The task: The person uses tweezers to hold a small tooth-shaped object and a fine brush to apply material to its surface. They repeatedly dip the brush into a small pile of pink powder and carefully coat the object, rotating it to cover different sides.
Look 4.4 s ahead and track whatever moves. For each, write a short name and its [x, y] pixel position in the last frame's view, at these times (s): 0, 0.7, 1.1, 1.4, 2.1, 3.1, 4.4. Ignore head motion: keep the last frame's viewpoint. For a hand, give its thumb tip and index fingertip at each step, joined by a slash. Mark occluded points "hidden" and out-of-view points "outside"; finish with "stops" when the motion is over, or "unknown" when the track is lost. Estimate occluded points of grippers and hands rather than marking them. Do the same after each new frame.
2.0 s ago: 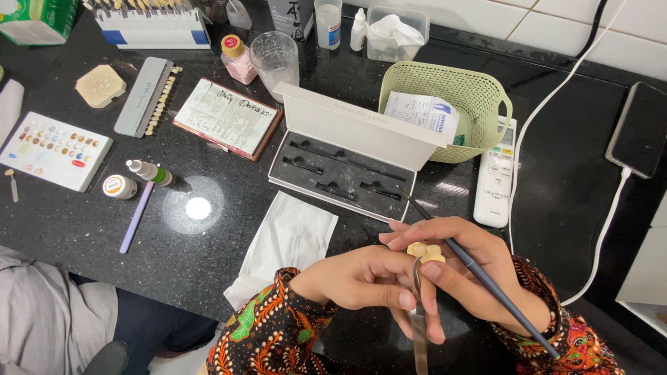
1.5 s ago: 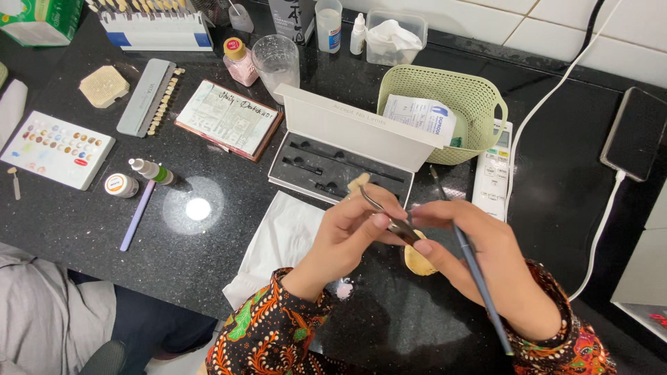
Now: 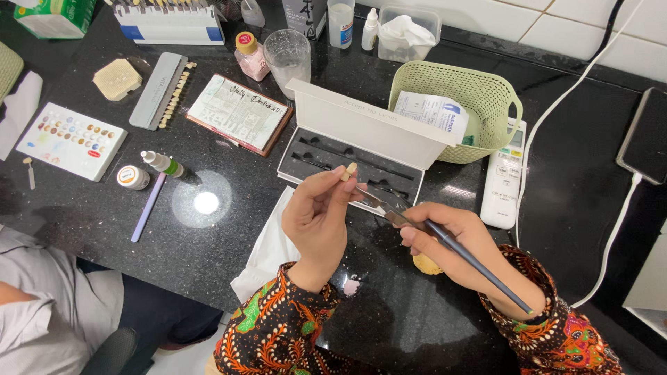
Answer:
metal tweezers: [394, 216] [397, 205] [390, 189] stops
fine brush with dark handle: [469, 257] [462, 257] [419, 212] [534, 199] outside [422, 2] [391, 266]
small tooth-shaped dental crown: [349, 171] [336, 158] [329, 161] [342, 170] [358, 195] [334, 174] [314, 140]
left hand: [347, 184]/[342, 172] [333, 173]/[328, 161] [328, 172]/[322, 158] [338, 176]/[330, 164] [352, 199]/[337, 195] [328, 181]/[315, 178] [316, 152]/[304, 142]
right hand: [407, 235]/[401, 227] [409, 218]/[410, 209] [406, 199]/[403, 174] [470, 153]/[464, 127] [293, 6]/[295, 28] [405, 3]/[403, 9] [381, 264]/[376, 251]

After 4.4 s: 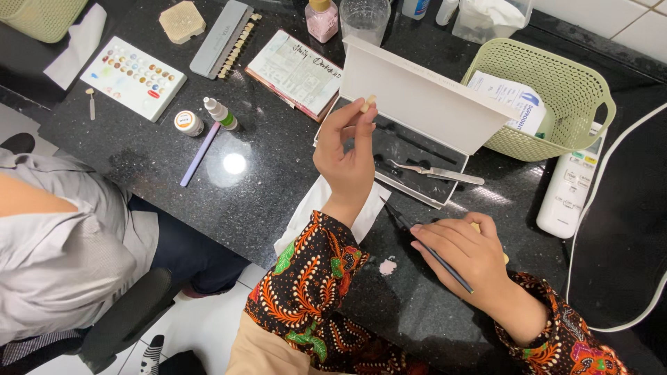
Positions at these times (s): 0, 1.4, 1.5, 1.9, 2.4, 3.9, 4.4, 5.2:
fine brush with dark handle: [429, 248] [600, 219] [603, 228] [592, 272] [582, 303] [566, 309] [515, 306] [501, 315]
small tooth-shaped dental crown: [368, 103] [454, 227] [454, 231] [454, 237] [461, 248] [463, 257] stops
left hand: [369, 115]/[360, 102] [461, 244]/[446, 215] [460, 249]/[445, 217] [458, 256]/[444, 222] [469, 274]/[455, 234] [472, 280]/[458, 240] stops
right hand: [417, 244]/[416, 230] [554, 238]/[560, 225] [556, 240]/[563, 228] [552, 271]/[586, 254] [533, 281]/[569, 283] [540, 284]/[566, 288] [504, 300]/[542, 305] [497, 287]/[530, 303]

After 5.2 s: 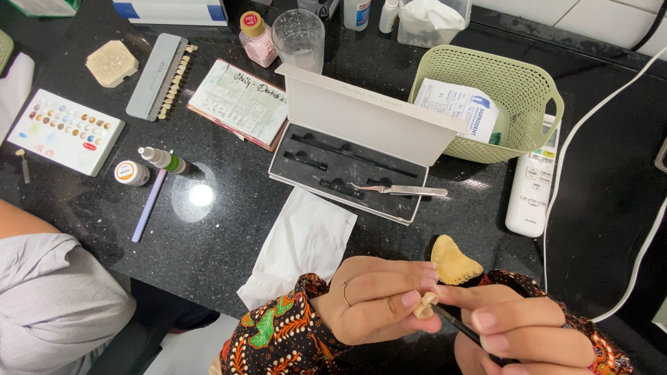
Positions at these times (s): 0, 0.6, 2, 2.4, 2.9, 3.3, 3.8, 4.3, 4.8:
fine brush with dark handle: [479, 340] [474, 337] [488, 337] [487, 339] [481, 336] [520, 339] [530, 343] [536, 345] [542, 343]
left hand: [443, 323]/[414, 294] [442, 322]/[417, 295] [440, 329]/[418, 304] [441, 330]/[417, 302] [435, 328]/[411, 293] [433, 324]/[410, 288] [434, 327]/[412, 292] [433, 329]/[410, 294] [429, 321]/[410, 287]
right hand: [473, 309]/[507, 322] [468, 315]/[475, 314] [478, 332]/[519, 337] [480, 330]/[519, 333] [474, 327]/[514, 335] [489, 320]/[519, 323] [496, 324]/[523, 326] [493, 329]/[522, 325] [494, 319]/[520, 320]

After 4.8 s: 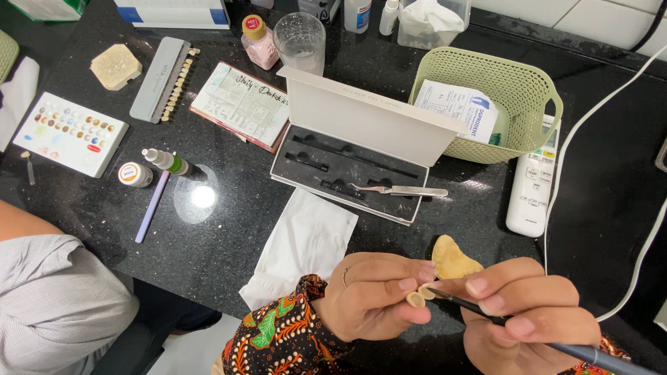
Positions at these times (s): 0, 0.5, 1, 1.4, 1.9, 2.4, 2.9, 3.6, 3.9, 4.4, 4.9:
fine brush with dark handle: [542, 337] [542, 337] [543, 337] [542, 337] [542, 336] [547, 338] [547, 335] [548, 335] [548, 336] [561, 332] [560, 344]
small tooth-shaped dental crown: [420, 295] [421, 296] [424, 299] [424, 299] [425, 300] [425, 301] [425, 301] [426, 302] [427, 302] [428, 300] [434, 307]
left hand: [430, 317]/[411, 282] [431, 318]/[412, 284] [433, 320]/[412, 286] [434, 322]/[413, 287] [434, 324]/[413, 288] [434, 325]/[415, 289] [434, 325]/[414, 287] [435, 325]/[416, 288] [435, 325]/[417, 289] [443, 308]/[420, 292] [437, 306]/[425, 309]
right hand: [494, 314]/[520, 315] [491, 316]/[516, 314] [493, 319]/[520, 315] [496, 318]/[520, 315] [495, 320]/[522, 316] [496, 321]/[521, 317] [501, 320]/[526, 314] [500, 321]/[527, 315] [502, 323]/[527, 316] [522, 324]/[547, 312] [540, 345]/[548, 329]

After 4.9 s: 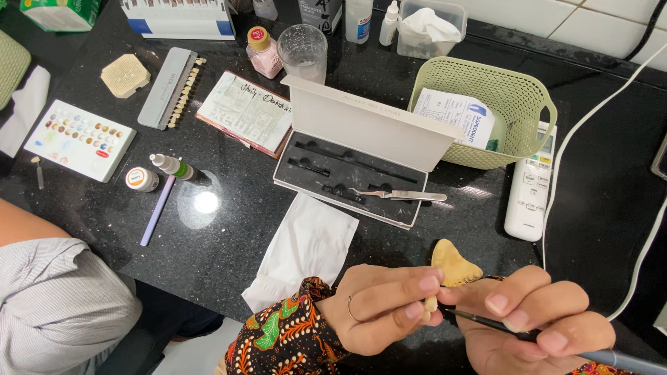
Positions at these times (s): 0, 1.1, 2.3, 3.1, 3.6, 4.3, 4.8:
fine brush with dark handle: [552, 343] [552, 349] [502, 349] [477, 343] [471, 347] stops
left hand: [433, 307]/[420, 308] [440, 312]/[422, 314] [446, 312]/[416, 310] [433, 315]/[412, 315] [430, 313]/[415, 316] [433, 312]/[413, 318] [435, 314]/[413, 318]
right hand: [533, 344]/[541, 328] [522, 346]/[535, 327] [516, 372]/[537, 353] [487, 357]/[501, 350] [482, 357]/[502, 350] stops

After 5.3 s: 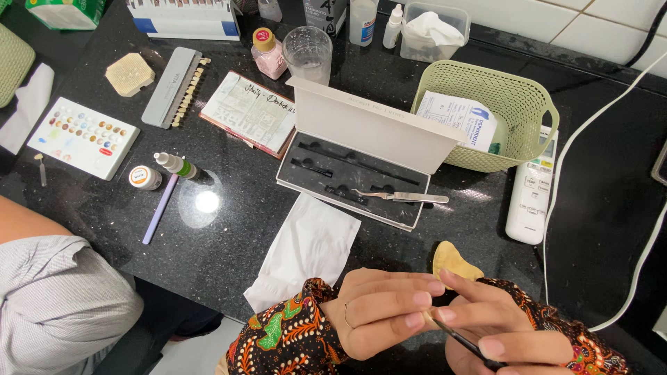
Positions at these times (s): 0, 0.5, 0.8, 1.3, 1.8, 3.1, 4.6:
fine brush with dark handle: [472, 348] [473, 349] [564, 307] [464, 293] [456, 289] [455, 286] [548, 295]
small tooth-shaped dental crown: [429, 318] [429, 318] [408, 274] [395, 225] [406, 230] [413, 236] [410, 265]
left hand: [437, 314]/[416, 318] [440, 317]/[415, 318] [425, 276]/[402, 273] [402, 227]/[389, 220] [414, 232]/[397, 223] [425, 237]/[400, 233] [424, 261]/[404, 262]
right hand: [473, 350]/[503, 351] [487, 358]/[505, 351] [538, 307]/[556, 290] [410, 304]/[419, 290] [407, 301]/[415, 288] [407, 299]/[414, 286] [484, 286]/[495, 270]

